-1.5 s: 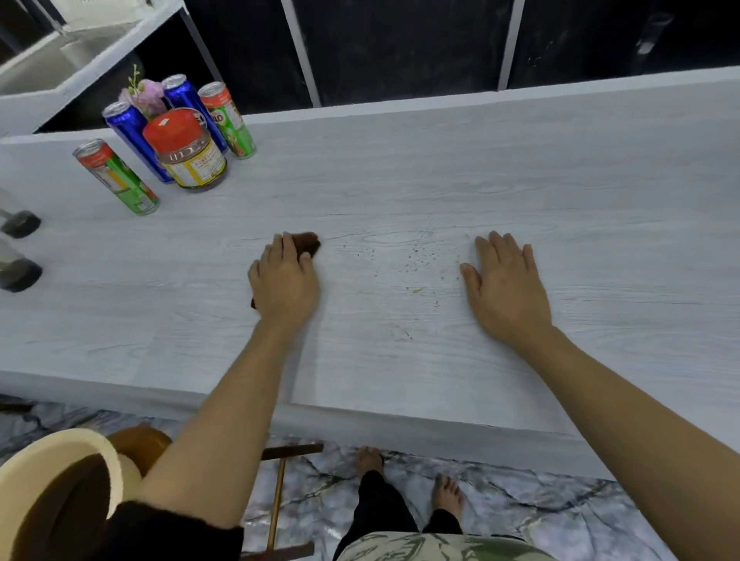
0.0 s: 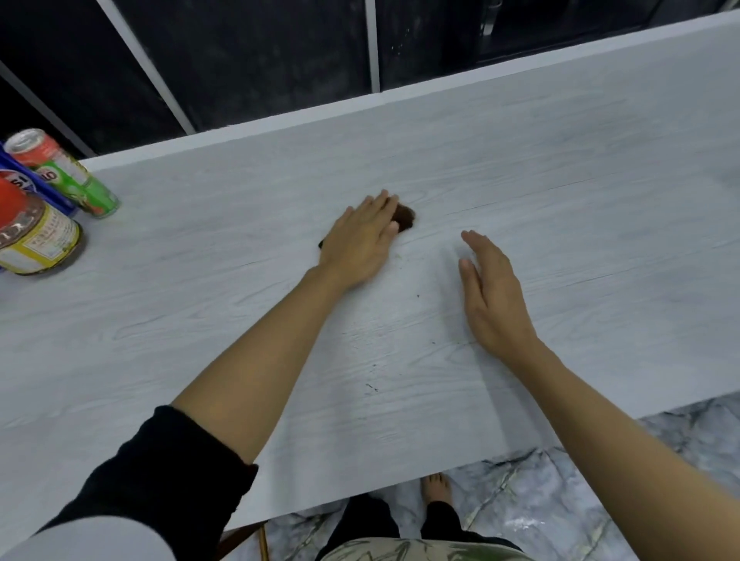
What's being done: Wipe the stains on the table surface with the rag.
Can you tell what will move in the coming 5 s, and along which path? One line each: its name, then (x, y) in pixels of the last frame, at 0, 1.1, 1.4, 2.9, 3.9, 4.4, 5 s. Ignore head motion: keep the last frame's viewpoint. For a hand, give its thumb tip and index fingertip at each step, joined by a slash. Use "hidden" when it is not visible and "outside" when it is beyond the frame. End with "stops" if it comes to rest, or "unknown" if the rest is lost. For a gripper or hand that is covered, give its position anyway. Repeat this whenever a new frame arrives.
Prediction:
brown rag: (387, 223) (408, 368) (388, 316) (373, 374) (558, 255) (522, 310) (495, 288)
left hand: (393, 223)/(392, 196) (373, 352)/(364, 353) (358, 332)/(361, 317) (283, 360)/(290, 331) (329, 336)/(310, 312) (332, 315)/(307, 290) (337, 313)/(308, 285)
right hand: (465, 260)/(464, 231) (421, 342)/(416, 316) (426, 324)/(411, 307) (387, 400)/(369, 369) (531, 267)/(557, 234) (515, 330)/(513, 286) (493, 303)/(482, 264)

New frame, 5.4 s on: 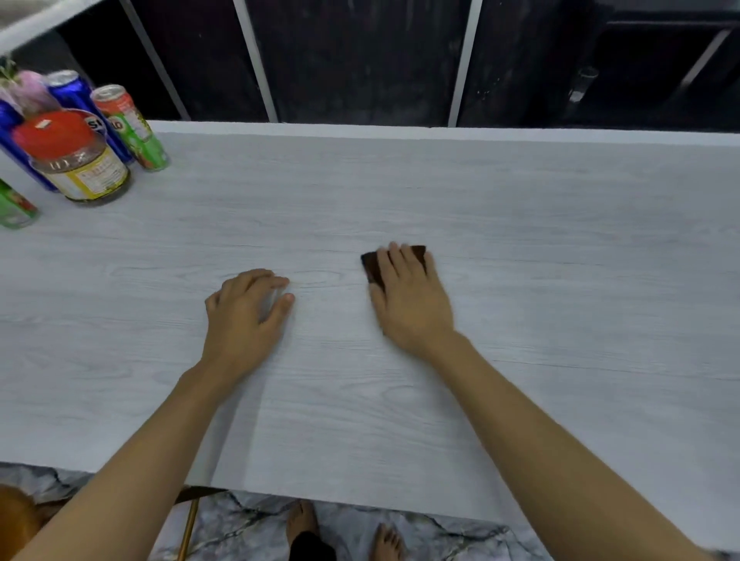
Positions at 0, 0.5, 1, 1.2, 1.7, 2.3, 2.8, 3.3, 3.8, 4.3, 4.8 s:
brown rag: (393, 266) (444, 205) (366, 271) (431, 219) (375, 335) (282, 334) (216, 317) (300, 220) (250, 227) (216, 182) (185, 244)
left hand: (289, 296)/(287, 280) (250, 259)/(240, 235) (249, 256)/(241, 232) (248, 256)/(241, 233) (176, 255)/(193, 246) (134, 269)/(149, 256) (132, 271)/(134, 250) (117, 266)/(122, 242) (71, 270)/(69, 252) (67, 269)/(61, 246) (4, 291)/(28, 278)
right hand: (378, 279)/(391, 246) (421, 206)/(441, 190) (351, 273)/(357, 247) (407, 219)/(426, 199) (337, 343)/(358, 313) (247, 354)/(263, 317) (151, 325)/(174, 297) (252, 219)/(278, 199) (211, 223)/(232, 210) (186, 178)/(199, 158) (158, 235)/(162, 221)

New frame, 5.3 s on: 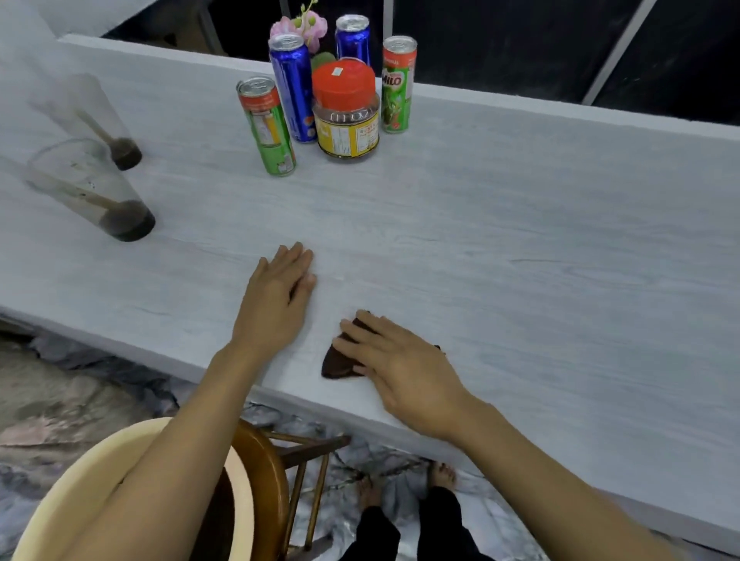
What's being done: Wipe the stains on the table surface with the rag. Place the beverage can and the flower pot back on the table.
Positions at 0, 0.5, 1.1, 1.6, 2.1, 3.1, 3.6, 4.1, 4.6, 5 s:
brown rag: (358, 354) (366, 233) (376, 376) (349, 355) (315, 330) stops
green Milo can: (267, 127) (267, 127) (267, 127) (267, 127) (267, 127) (269, 127) (452, 112) (569, 100) (580, 94) (581, 97)
jar with red lid: (346, 110) (346, 110) (346, 110) (346, 110) (346, 110) (352, 110) (542, 117) (650, 104) (646, 106) (644, 108)
left hand: (310, 275)/(308, 249) (283, 271)/(286, 246) (288, 278)/(283, 270) (294, 298)/(293, 276) (264, 175)/(230, 150) (299, 146)/(267, 134) (477, 140)/(443, 121) (589, 129)/(559, 109) (598, 129)/(564, 98) (495, 132)/(463, 105)
right hand: (362, 366)/(343, 341) (353, 232)/(354, 208) (368, 385)/(374, 346) (328, 361)/(346, 321) (323, 204)/(363, 172) (313, 126)/(381, 102) (505, 136)/(576, 106) (614, 121)/(685, 96) (604, 130)/(692, 105) (600, 145)/(638, 120)

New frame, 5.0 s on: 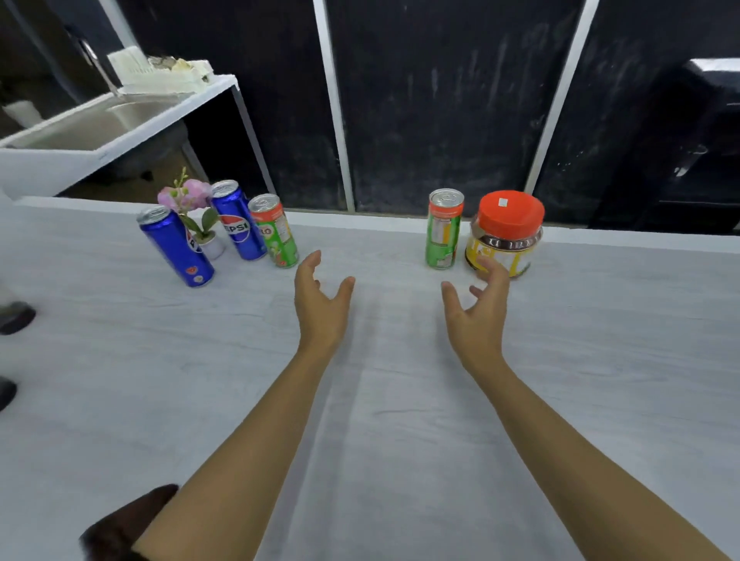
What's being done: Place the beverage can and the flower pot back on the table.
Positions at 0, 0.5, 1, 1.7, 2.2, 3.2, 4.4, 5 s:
blue Pepsi can: (176, 246) (176, 246) (176, 244) (402, 267) (581, 240) (583, 231) stops
green Milo can: (274, 230) (274, 230) (276, 226) (502, 284) (665, 249) (640, 253) stops
blue Pepsi can: (237, 220) (237, 220) (237, 220) (237, 220) (237, 220) (237, 220) (230, 215) (305, 209)
small pot with pink flowers: (195, 216) (195, 216) (195, 216) (195, 216) (195, 216) (195, 216) (186, 215) (250, 197)
left hand: (349, 276)/(319, 253) (196, 269)/(138, 261) (204, 263)/(177, 257) (434, 298)/(402, 283) (607, 278)/(567, 253) (589, 290)/(558, 266) (214, 243)/(183, 238) (274, 225)/(261, 220)
right hand: (447, 284)/(479, 257) (258, 268)/(296, 240) (261, 248)/(287, 234) (478, 308)/(506, 292) (644, 269)/(672, 258) (642, 293)/(679, 277) (209, 248)/(252, 218) (289, 235)/(322, 215)

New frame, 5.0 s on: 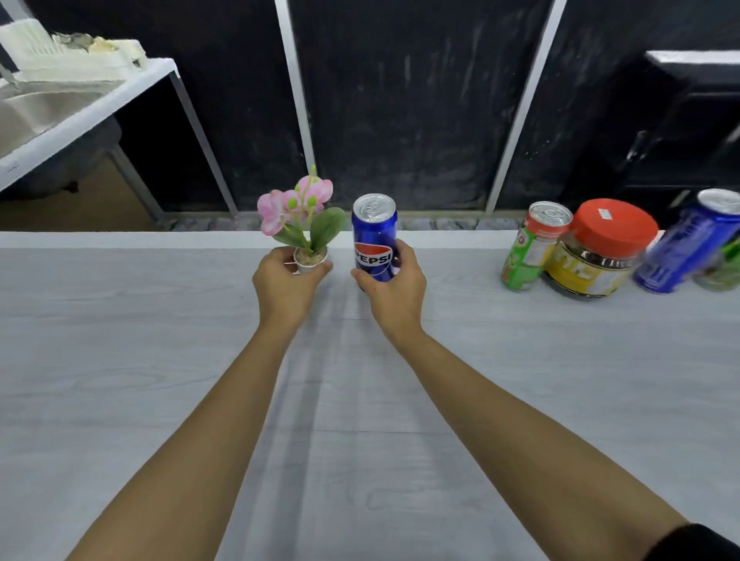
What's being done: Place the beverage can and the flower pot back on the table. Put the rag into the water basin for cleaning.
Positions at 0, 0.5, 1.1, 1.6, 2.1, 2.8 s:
blue Pepsi can: (375, 237) (468, 236) (468, 245) (468, 245) (468, 245) hidden
small pot with pink flowers: (303, 227) (411, 231) (411, 246) (411, 246) (411, 246) hidden
left hand: (330, 258)/(305, 252) (427, 268)/(403, 257) (384, 323)/(367, 310) outside outside unknown
right hand: (353, 271)/(388, 240) (443, 264)/(476, 237) (462, 345)/(486, 315) outside outside outside

